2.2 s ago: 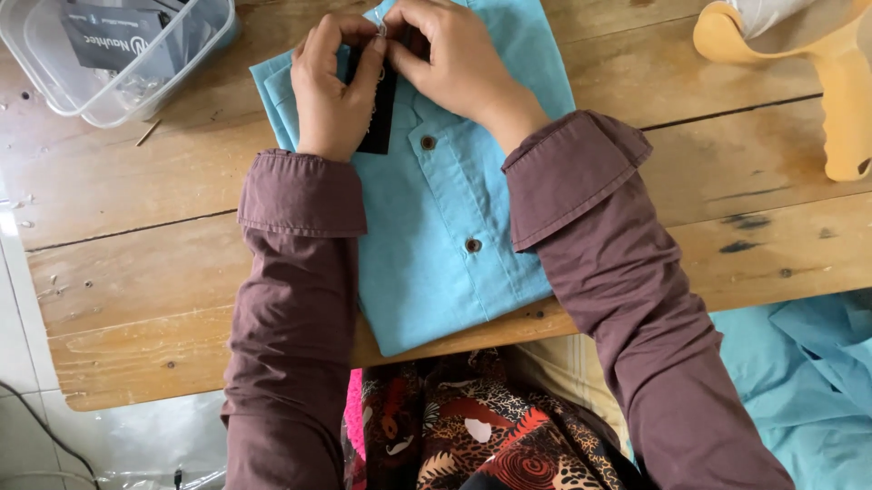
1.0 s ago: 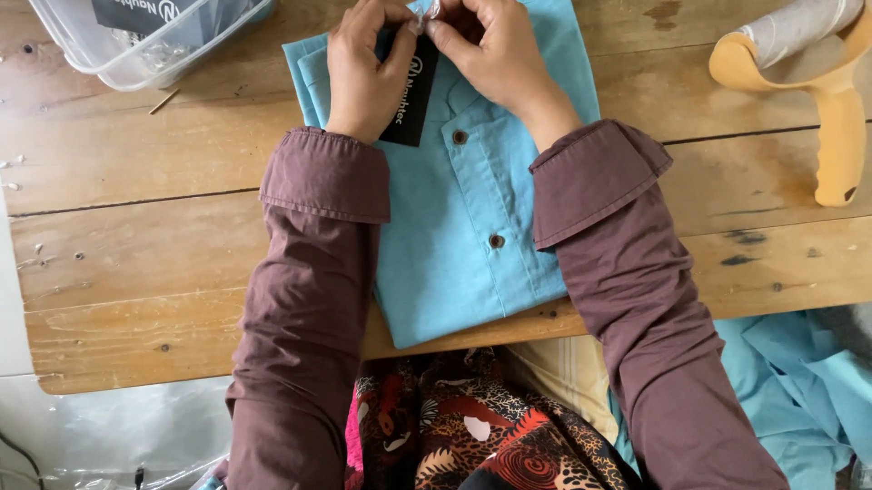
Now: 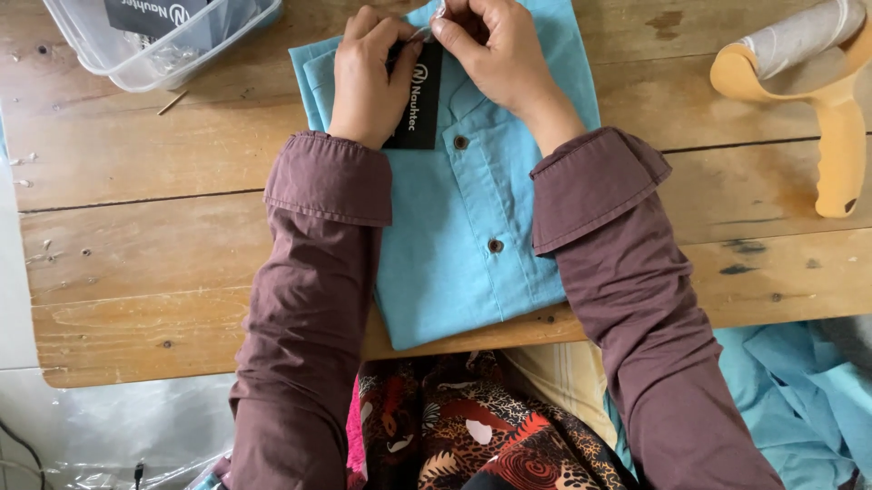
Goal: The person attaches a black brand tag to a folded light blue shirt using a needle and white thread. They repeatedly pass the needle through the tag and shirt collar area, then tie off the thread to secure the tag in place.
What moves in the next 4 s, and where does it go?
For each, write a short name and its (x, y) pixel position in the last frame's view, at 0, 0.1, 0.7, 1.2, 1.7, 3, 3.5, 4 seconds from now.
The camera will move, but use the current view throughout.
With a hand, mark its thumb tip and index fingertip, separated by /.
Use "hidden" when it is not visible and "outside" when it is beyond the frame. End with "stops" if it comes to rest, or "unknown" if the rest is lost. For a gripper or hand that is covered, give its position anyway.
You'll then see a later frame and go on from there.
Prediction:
needle with white thread: (435, 18) (435, 17) (430, 24) (423, 28) (420, 25) (404, 27) stops
left hand: (414, 38)/(415, 38) (411, 36)/(412, 36) (412, 45)/(412, 36) (395, 28)/(400, 33) (399, 29)/(400, 32) (423, 36)/(423, 30) (413, 28)/(409, 36) (416, 25)/(422, 29)

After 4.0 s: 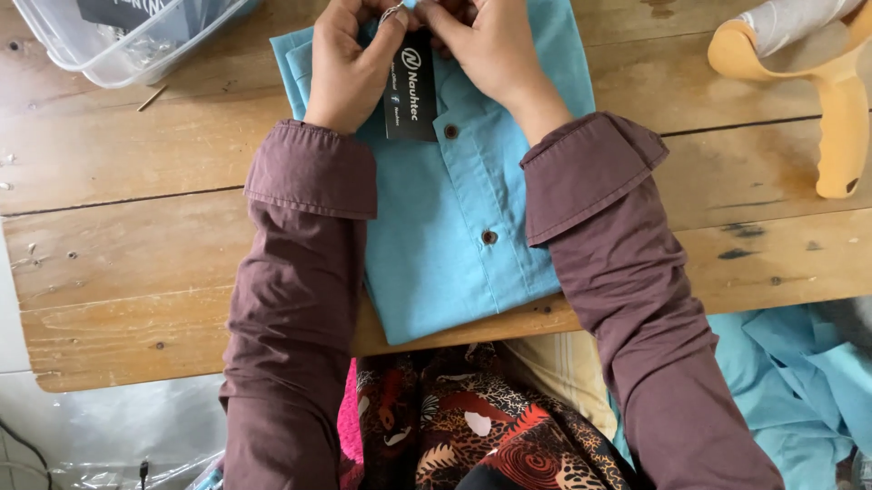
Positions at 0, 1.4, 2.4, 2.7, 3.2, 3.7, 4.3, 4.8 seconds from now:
needle with white thread: (394, 11) (416, 6) (403, 2) outside (409, 7) (409, 15) (421, 12) (431, 10)
left hand: (399, 9)/(406, 14) (422, 33)/(418, 33) (412, 31)/(407, 31) (412, 28)/(409, 25) (419, 29)/(415, 27) (412, 26)/(417, 12) (421, 25)/(421, 22) (420, 26)/(421, 32)
right hand: (424, 6)/(426, 7) (410, 12)/(419, 17) (420, 37)/(404, 8) (407, 14)/(410, 8) (415, 9)/(429, 18) (409, 23)/(412, 26) (414, 13)/(416, 16) (429, 6)/(415, 4)

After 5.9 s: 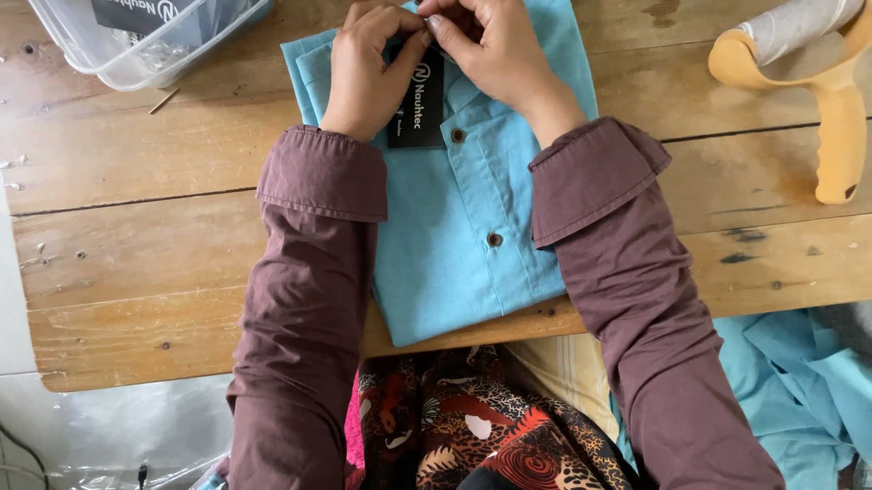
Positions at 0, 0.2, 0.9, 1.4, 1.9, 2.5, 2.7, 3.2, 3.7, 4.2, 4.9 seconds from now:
needle with white thread: (428, 24) (427, 23) (429, 22) (429, 23) (428, 24) (429, 24) (429, 24) (429, 23) (429, 23) (430, 24) (435, 42)

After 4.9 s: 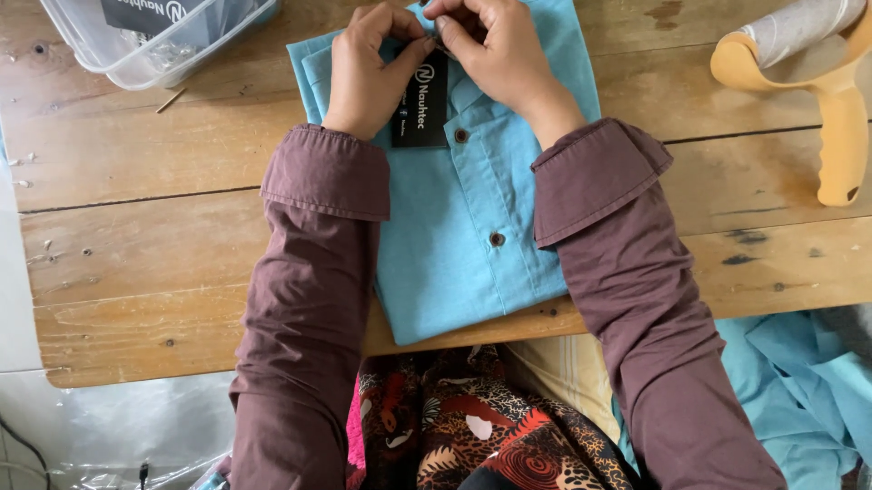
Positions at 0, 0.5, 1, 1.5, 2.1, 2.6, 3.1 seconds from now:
needle with white thread: (439, 44) (449, 44) (443, 41) (442, 32) (439, 25) (448, 18) (443, 38)
left hand: (429, 42)/(420, 43) (421, 46)/(418, 43) (414, 46)/(425, 48) (415, 41)/(428, 35) (408, 40)/(422, 44) (423, 40)/(421, 38) (421, 37)/(418, 31)
right hand: (440, 19)/(426, 14) outside/(459, 12) (455, 39)/(433, 25) (448, 26)/(441, 27) (447, 14)/(449, 16) (438, 11)/(438, 16) outside/(478, 3)

